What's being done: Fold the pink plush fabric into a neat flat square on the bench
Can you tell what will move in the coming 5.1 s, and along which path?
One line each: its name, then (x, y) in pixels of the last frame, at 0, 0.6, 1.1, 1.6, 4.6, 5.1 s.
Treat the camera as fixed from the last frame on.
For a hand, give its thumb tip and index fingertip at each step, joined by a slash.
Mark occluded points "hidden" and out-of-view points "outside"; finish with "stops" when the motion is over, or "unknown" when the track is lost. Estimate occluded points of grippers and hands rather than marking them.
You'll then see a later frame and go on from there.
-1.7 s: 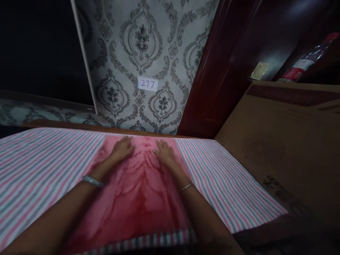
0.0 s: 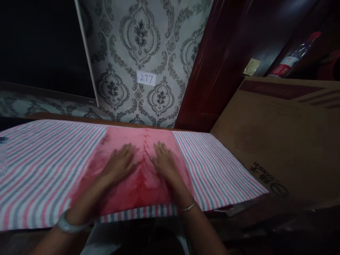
left hand: (137, 163)/(136, 151) (141, 167)/(140, 155) (110, 177)/(110, 163) (133, 181)/(134, 165) unknown
right hand: (154, 157)/(157, 146) (147, 164)/(148, 154) (174, 169)/(173, 159) (155, 178)/(157, 161) (181, 176)/(184, 165) (173, 144)/(175, 141)

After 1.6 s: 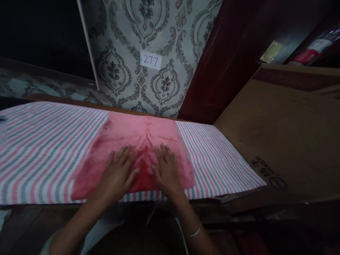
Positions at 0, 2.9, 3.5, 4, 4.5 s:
right hand: (156, 165)/(158, 149) (182, 164)/(185, 154) (175, 133)/(177, 130) (169, 129)/(173, 125) (168, 133)/(171, 124)

